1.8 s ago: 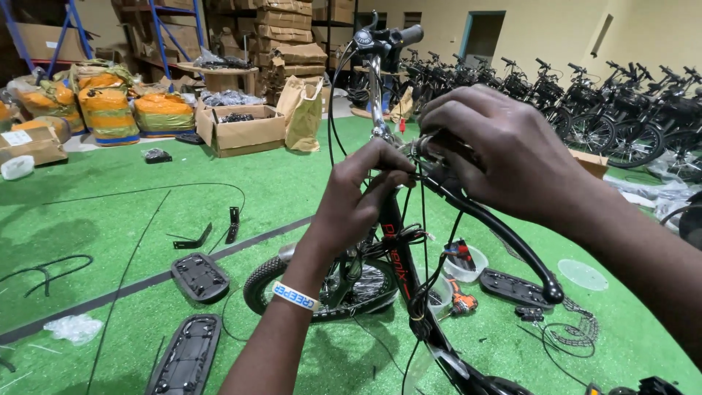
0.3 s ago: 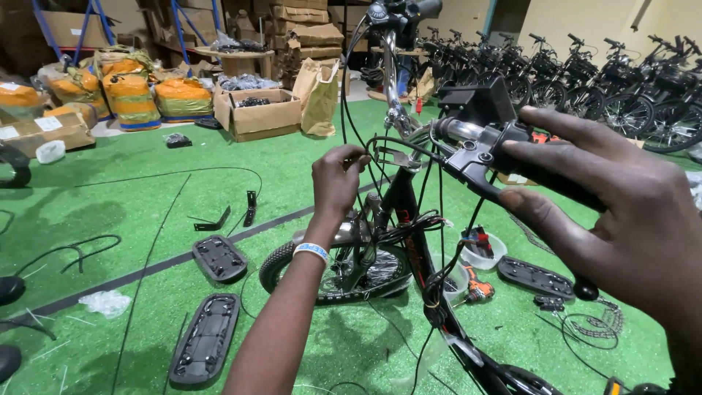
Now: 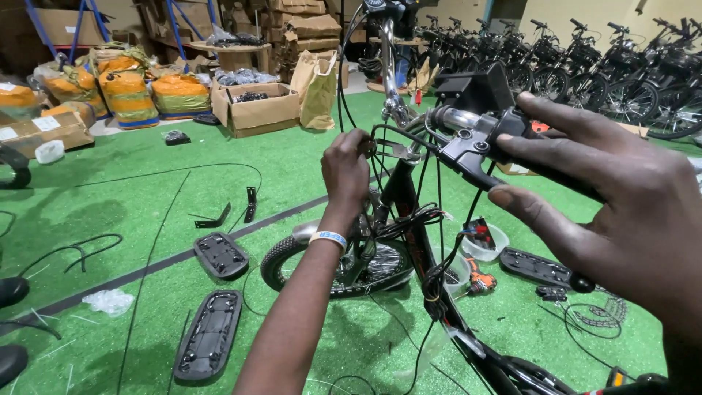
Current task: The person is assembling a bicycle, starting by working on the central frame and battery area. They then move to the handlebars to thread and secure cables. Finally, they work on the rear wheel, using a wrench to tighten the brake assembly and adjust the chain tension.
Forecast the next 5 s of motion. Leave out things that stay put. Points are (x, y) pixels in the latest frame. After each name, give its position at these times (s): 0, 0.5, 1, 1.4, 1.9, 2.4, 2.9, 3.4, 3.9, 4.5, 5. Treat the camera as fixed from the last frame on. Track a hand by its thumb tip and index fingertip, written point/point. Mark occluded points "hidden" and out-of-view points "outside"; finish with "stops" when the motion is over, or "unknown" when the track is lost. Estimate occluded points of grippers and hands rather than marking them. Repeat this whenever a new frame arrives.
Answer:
black brake cable housing: (375, 129) (379, 125) (384, 134) (377, 130) (374, 133) (391, 124) (382, 136) (398, 136) (396, 134) hidden hidden
handlebar with black grip and brake lever: (485, 137) (474, 133) (475, 136) (471, 137) (474, 141) (464, 130) (451, 141) (451, 128) (444, 131) (421, 134) hidden
left hand: (362, 146)/(371, 136) (354, 143)/(375, 131) (367, 148)/(386, 140) (366, 141)/(362, 137) (360, 154)/(368, 138) (389, 142)/(392, 128) (373, 147)/(376, 126) (388, 141)/(396, 129) (387, 130)/(396, 128) (378, 234)/(392, 227) (297, 362)/(299, 352)
right hand: (503, 196)/(511, 151) (499, 199)/(516, 166) (497, 203)/(519, 177) (493, 199)/(520, 185) (499, 202)/(524, 196) (470, 192)/(504, 154) (488, 210)/(522, 133) (455, 239)/(489, 186) (416, 239)/(448, 177) (420, 304)/(432, 266) (363, 378)/(366, 362)

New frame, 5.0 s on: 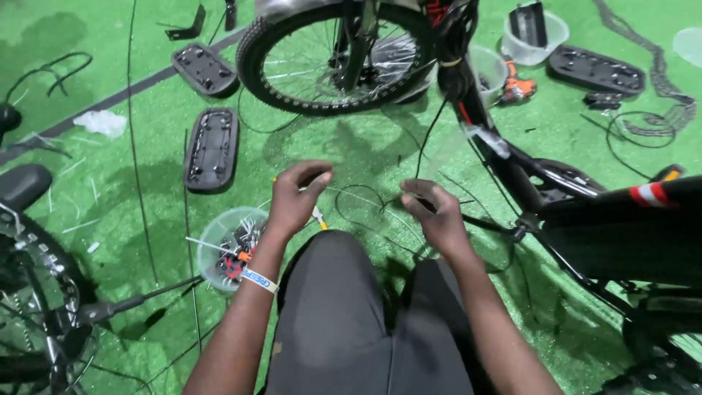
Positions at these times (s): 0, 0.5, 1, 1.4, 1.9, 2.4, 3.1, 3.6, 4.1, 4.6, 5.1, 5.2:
folding hex key multi-tool: hidden hidden hidden hidden (305, 221) (596, 283) outside outside hidden hidden hidden hidden
left hand: (327, 180)/(329, 170) (264, 283)/(260, 269) (236, 269)/(220, 261) (241, 269)/(230, 279) (292, 228)/(299, 217) (553, 285)/(563, 286) outside outside outside outside outside outside
right hand: (403, 199)/(407, 184) (347, 233)/(347, 226) (341, 249)/(342, 236) (378, 239)/(375, 225) (367, 229)/(362, 202) (610, 290)/(614, 279) outside outside unknown

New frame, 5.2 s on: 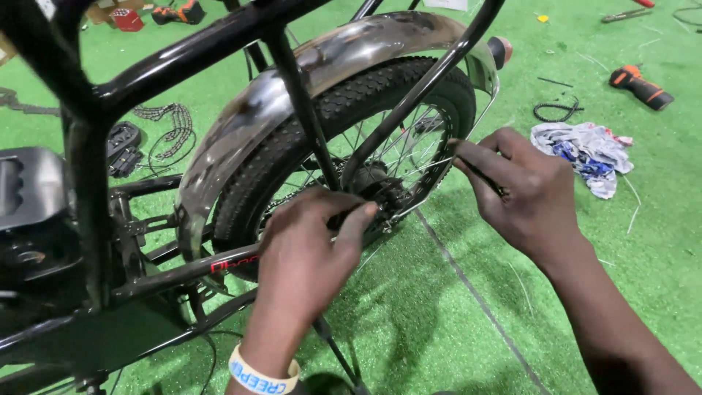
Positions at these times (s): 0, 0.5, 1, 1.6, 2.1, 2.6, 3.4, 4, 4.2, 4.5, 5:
folding hex key multi-tool: (496, 187) hidden hidden hidden hidden (420, 178) (423, 187) (424, 194) (423, 195) hidden hidden
thin steel brake wire: (437, 163) (341, 221) (350, 208) (370, 186) (397, 186) (403, 171) (383, 179) (408, 183) (414, 188) (412, 193) (409, 196)
left hand: (374, 208)/(360, 210) (321, 193)/(318, 196) (342, 202)/(326, 213) (356, 195)/(340, 208) (369, 200)/(348, 209) (365, 195)/(346, 205) (354, 195)/(334, 214) (386, 203)/(388, 214) (381, 208)/(383, 208) (373, 214)/(391, 205) (372, 229)/(383, 208)
right hand: (462, 164)/(456, 149) (394, 210)/(404, 213) (394, 205)/(397, 202) (405, 211)/(412, 209) (412, 214)/(417, 209) (411, 186)/(401, 185) (404, 194)/(402, 192) (416, 195)/(429, 200) (422, 200)/(439, 207) (430, 207)/(433, 209) (429, 205)/(429, 209)

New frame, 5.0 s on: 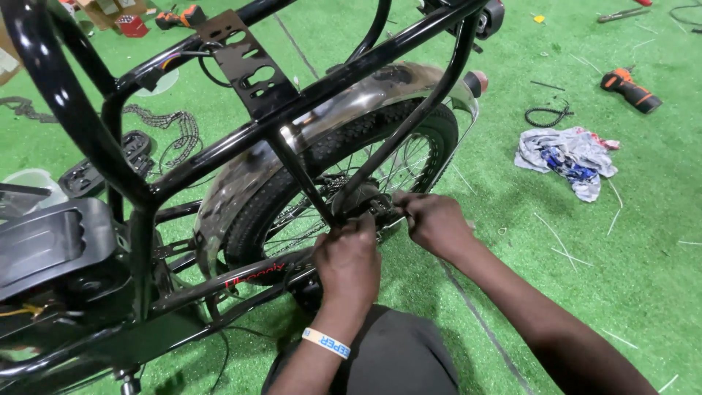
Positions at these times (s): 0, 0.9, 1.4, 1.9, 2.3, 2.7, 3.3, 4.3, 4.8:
folding hex key multi-tool: hidden hidden (429, 213) (429, 242) (428, 237) (429, 237) (435, 237) (440, 241) (436, 202)
thin steel brake wire: (387, 214) (397, 219) (407, 211) (427, 194) (429, 191) (433, 191) (434, 191) (419, 198) (422, 195)
left hand: (356, 244)/(365, 225) (371, 243)/(387, 214) (396, 217)/(405, 202) (396, 214)/(400, 199) (404, 203)/(407, 201) (405, 205)/(411, 203) (404, 205)/(409, 201) (402, 209)/(409, 203) (398, 210)/(406, 204)
right hand: (410, 217)/(411, 220) (434, 229)/(418, 226) (428, 211)/(422, 213) (419, 206)/(416, 210) (415, 207)/(414, 210) (415, 203)/(414, 207) (420, 206)/(418, 216) (417, 206)/(414, 209) (422, 199)/(429, 193)

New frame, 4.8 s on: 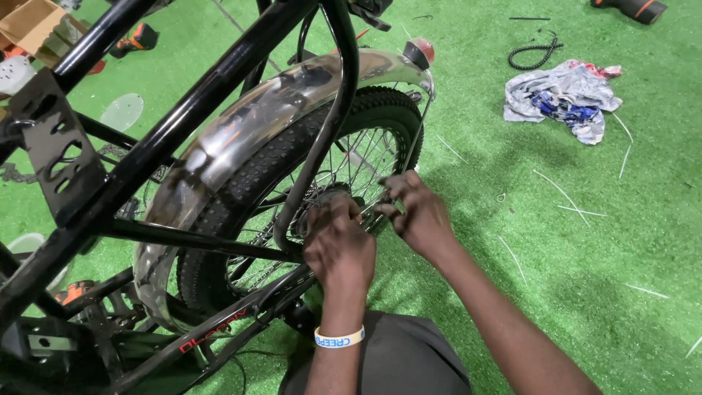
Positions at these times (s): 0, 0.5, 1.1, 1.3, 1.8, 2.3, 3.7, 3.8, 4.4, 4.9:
folding hex key multi-tool: (395, 205) (399, 199) (388, 210) (365, 211) (392, 232) (385, 229) (379, 230) (379, 228) (397, 239) (385, 231)
thin steel brake wire: (373, 204) (369, 193) (357, 195) hidden hidden hidden hidden hidden hidden hidden
left hand: (350, 227)/(358, 219) (354, 220)/(356, 209) (347, 215)/(348, 202) (344, 216)/(347, 196) (364, 202)/(368, 196) (365, 212)/(366, 202) (355, 225)/(348, 218) (364, 224)/(359, 213) (384, 249)/(373, 236) (350, 222)/(346, 242)
right hand: (378, 206)/(385, 196) (379, 195)/(374, 204) (376, 208)/(377, 222) (369, 214)/(369, 221) (374, 226)/(374, 220) (374, 222)/(371, 217) (366, 230)/(363, 222) (369, 234)/(365, 220) (395, 229)/(394, 226) (388, 238)/(392, 239)

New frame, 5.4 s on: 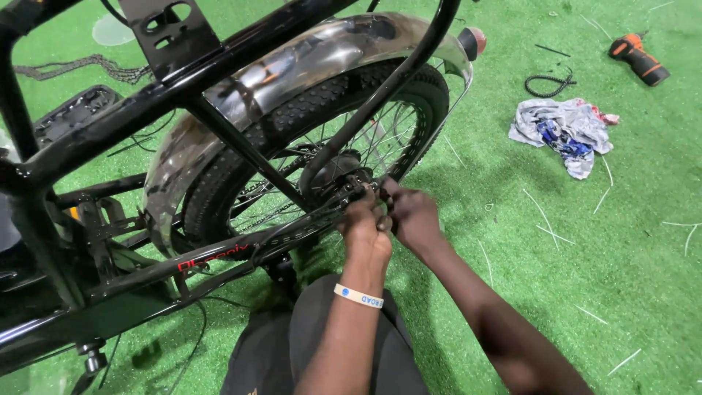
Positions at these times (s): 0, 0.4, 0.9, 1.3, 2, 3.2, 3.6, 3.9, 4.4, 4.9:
folding hex key multi-tool: (387, 202) (392, 202) (462, 211) (470, 202) (463, 208) (388, 205) (387, 196) (391, 198) (398, 179) (388, 181)
left hand: (369, 194)/(359, 201) (369, 198)/(365, 197) (430, 199)/(436, 198) (455, 195)/(436, 185) (437, 206)/(438, 199) (358, 198)/(367, 201) (360, 201)/(364, 201) stops
right hand: (385, 204)/(391, 212) (395, 206)/(397, 213) (490, 160)/(477, 178) (488, 185)/(483, 178) (449, 211)/(455, 202) (372, 198)/(373, 192) (379, 193)/(380, 194) (384, 201)/(381, 196) (403, 179)/(409, 190) (402, 183)/(417, 185)

